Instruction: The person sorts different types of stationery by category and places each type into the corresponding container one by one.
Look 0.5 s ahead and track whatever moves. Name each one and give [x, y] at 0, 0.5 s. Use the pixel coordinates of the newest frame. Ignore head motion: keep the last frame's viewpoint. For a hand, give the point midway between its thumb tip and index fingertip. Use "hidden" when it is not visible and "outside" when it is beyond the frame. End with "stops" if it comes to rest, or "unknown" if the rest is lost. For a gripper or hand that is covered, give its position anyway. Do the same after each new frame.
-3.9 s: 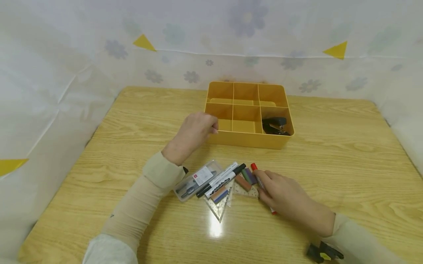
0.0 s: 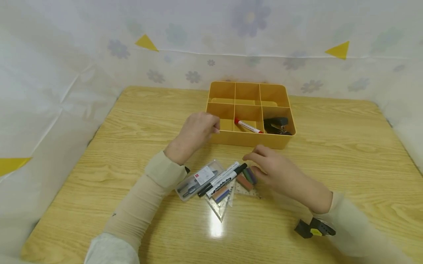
right hand: [250, 163] [246, 176]

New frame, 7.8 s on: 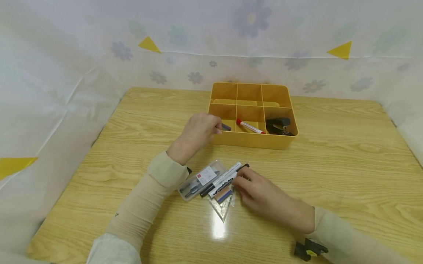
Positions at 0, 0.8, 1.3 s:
right hand: [237, 187] [242, 161] [235, 131]

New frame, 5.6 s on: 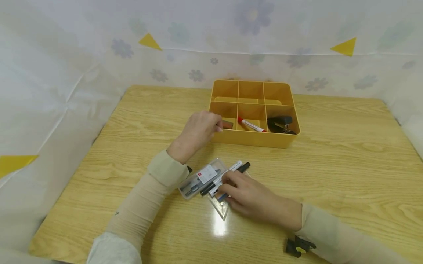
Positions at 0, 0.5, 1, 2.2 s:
orange and blue eraser: [223, 196] [223, 196] [223, 196] [229, 155]
right hand: [223, 195] [222, 196] [223, 195] [230, 154]

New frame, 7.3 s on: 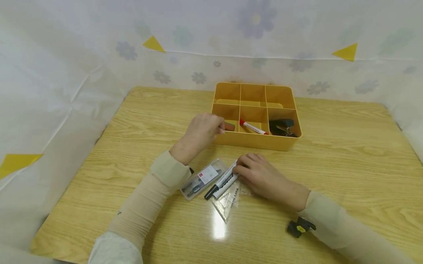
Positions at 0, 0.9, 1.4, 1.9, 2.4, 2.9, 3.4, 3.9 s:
black-capped marker with bold lettering: [229, 184] [233, 183] [243, 173] [253, 145] [261, 123] [254, 131] stops
right hand: [237, 174] [239, 175] [251, 169] [264, 146] [269, 128] [258, 131] [251, 132] [247, 132]

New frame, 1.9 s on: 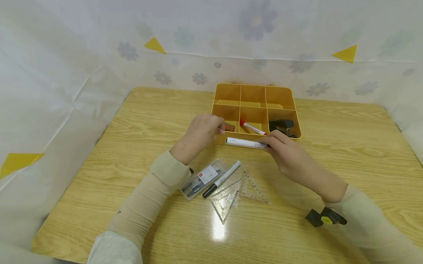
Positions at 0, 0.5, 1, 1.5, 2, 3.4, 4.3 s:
black-capped marker with bold lettering: [252, 145] [260, 123] [254, 131] [253, 130] [252, 130] [256, 131] [256, 131]
right hand: [263, 146] [269, 129] [258, 132] [251, 132] [247, 132] [226, 171] [233, 172]

